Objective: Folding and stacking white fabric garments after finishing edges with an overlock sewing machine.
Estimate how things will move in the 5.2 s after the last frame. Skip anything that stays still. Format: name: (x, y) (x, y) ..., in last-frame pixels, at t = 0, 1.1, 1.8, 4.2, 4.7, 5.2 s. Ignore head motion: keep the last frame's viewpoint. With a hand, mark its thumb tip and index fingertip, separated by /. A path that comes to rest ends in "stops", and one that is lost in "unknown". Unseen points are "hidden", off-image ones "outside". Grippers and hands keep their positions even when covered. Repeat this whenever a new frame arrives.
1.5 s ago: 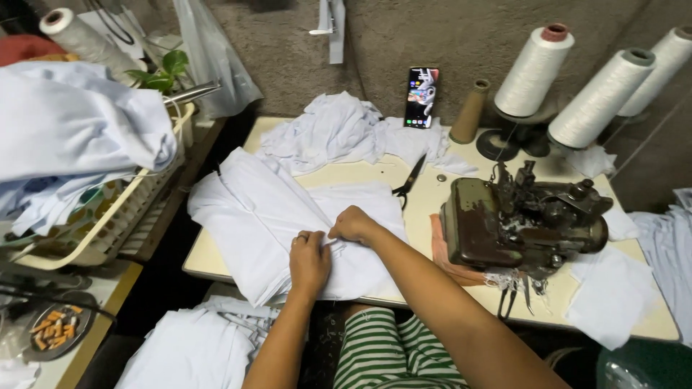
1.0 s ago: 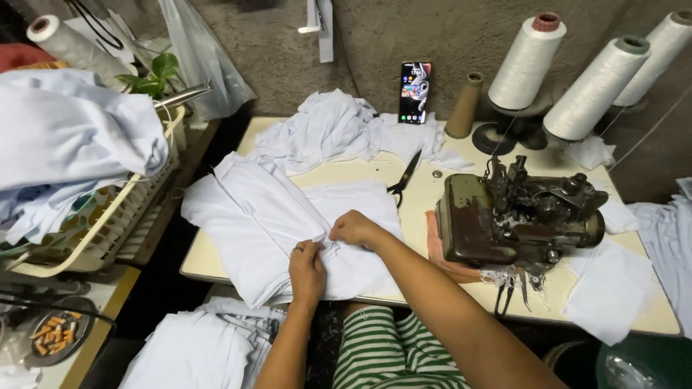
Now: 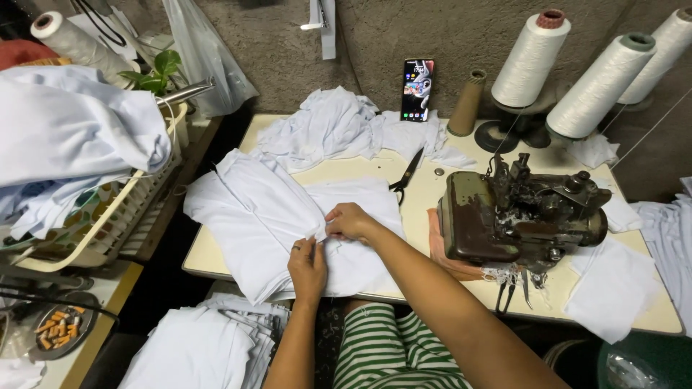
white fabric garment piece: hidden hidden hidden hidden (290, 130) (382, 118)
white fabric garment piece: hidden hidden hidden (368, 146) (363, 161) (363, 161)
left hand: (319, 242)/(316, 238) (325, 246)/(301, 238) (326, 247)/(302, 237) (348, 124)/(322, 125) (298, 136)/(297, 141) (371, 73)/(375, 42)

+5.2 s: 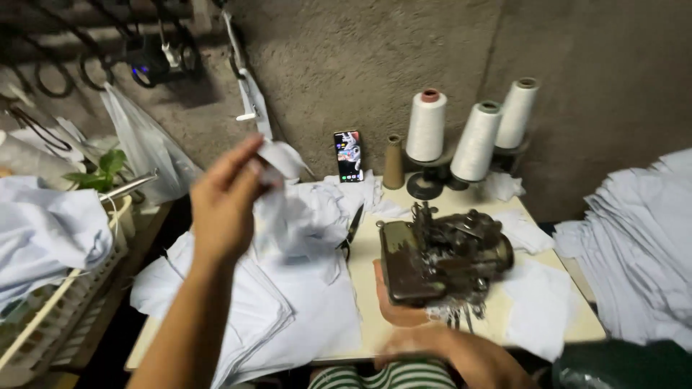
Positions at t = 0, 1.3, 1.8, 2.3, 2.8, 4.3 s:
white fabric garment piece: (277, 200) outside outside outside outside (429, 387)
left hand: (260, 167)/(260, 144) outside (445, 380)/(438, 375) outside/(399, 380) (307, 374)/(306, 359) (432, 312)/(429, 286)
right hand: outside/(384, 330) (453, 303)/(447, 298) (453, 329)/(449, 323) outside outside outside

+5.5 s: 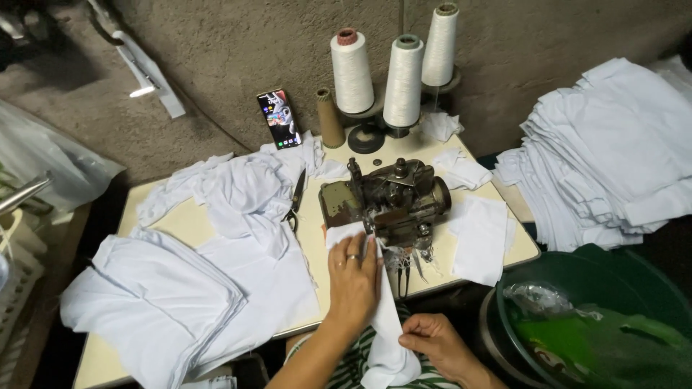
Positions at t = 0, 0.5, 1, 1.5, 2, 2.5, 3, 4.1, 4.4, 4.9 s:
white fabric garment piece: (383, 313) (369, 295) (366, 274) (357, 266) (357, 257) (364, 276) (366, 277) (370, 278) (376, 278) (367, 280)
left hand: (379, 255)/(373, 236) (375, 255)/(371, 234) (376, 255)/(370, 237) (372, 246)/(342, 201) (370, 298)/(357, 286) (342, 334)/(334, 347) (358, 332)/(360, 329) (413, 330)/(439, 338) (338, 271)/(340, 272) (342, 273)/(354, 275)
right hand: (398, 338)/(403, 338) (390, 312)/(393, 312) (383, 287)/(386, 288) (387, 282)/(387, 285) (395, 305)/(400, 306) (416, 336)/(414, 333) (426, 343)/(430, 340) (440, 344)/(445, 334) (464, 333)/(460, 310) (422, 354)/(425, 354)

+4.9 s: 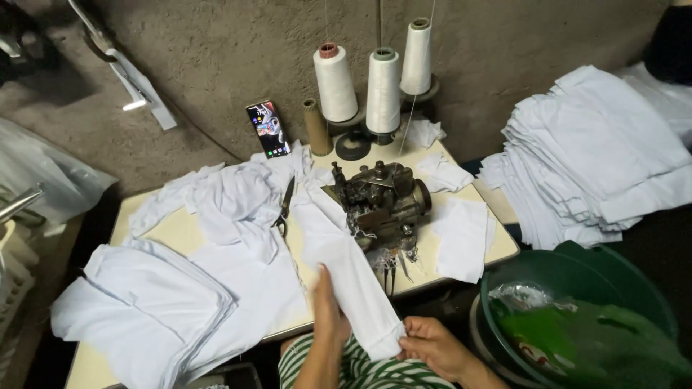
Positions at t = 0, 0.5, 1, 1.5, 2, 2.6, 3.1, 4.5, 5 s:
white fabric garment piece: (346, 270) (346, 264) (355, 270) (336, 258) (336, 247) (326, 229) (319, 210) (365, 314) outside
left hand: (322, 262)/(334, 265) (343, 258)/(341, 244) (356, 248)/(352, 231) (355, 254)/(354, 238) (339, 224)/(332, 217) (313, 182)/(309, 184) (301, 166)/(296, 167) (346, 377)/(315, 377) outside
right hand: (399, 340)/(402, 339) (388, 339)/(390, 339) (413, 342)/(422, 341) (373, 328)/(376, 325) (362, 301)/(373, 296) (357, 263)/(358, 256) (351, 249)/(348, 235) (387, 236)/(388, 232) (405, 344)/(386, 341)

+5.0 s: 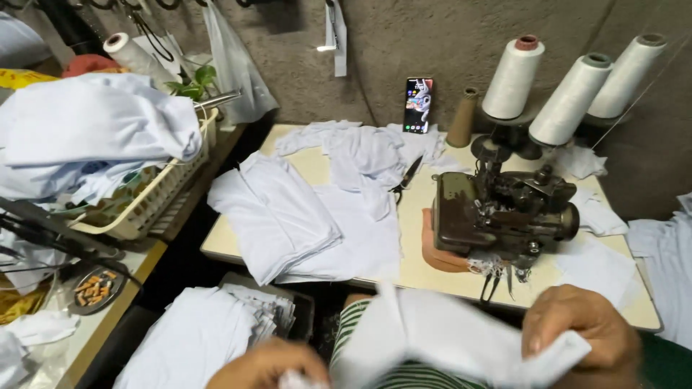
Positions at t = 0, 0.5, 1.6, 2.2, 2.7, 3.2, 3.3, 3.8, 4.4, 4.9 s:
white fabric garment piece: (432, 340) hidden (282, 206) stops
white fabric garment piece: (363, 168) (363, 168) (363, 168) (367, 169) (427, 289) (456, 285) (455, 285) (465, 308) (476, 316) (420, 269)

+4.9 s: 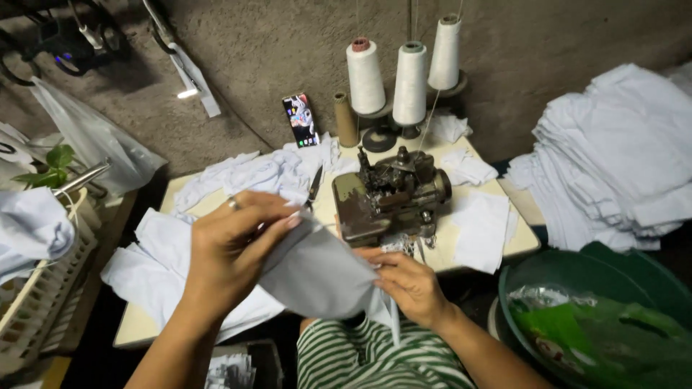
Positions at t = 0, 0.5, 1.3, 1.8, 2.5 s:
white fabric garment piece: (322, 272) (330, 265) (386, 288) (389, 285) (378, 263)
left hand: (298, 224)/(300, 214) (282, 218)/(282, 212) (378, 234)/(379, 211) (383, 226)/(384, 207) (385, 225)/(382, 208)
right hand: (377, 282)/(372, 274) (386, 275)/(390, 275) (400, 319)/(410, 326) (406, 309)/(410, 313) (393, 278)/(395, 280)

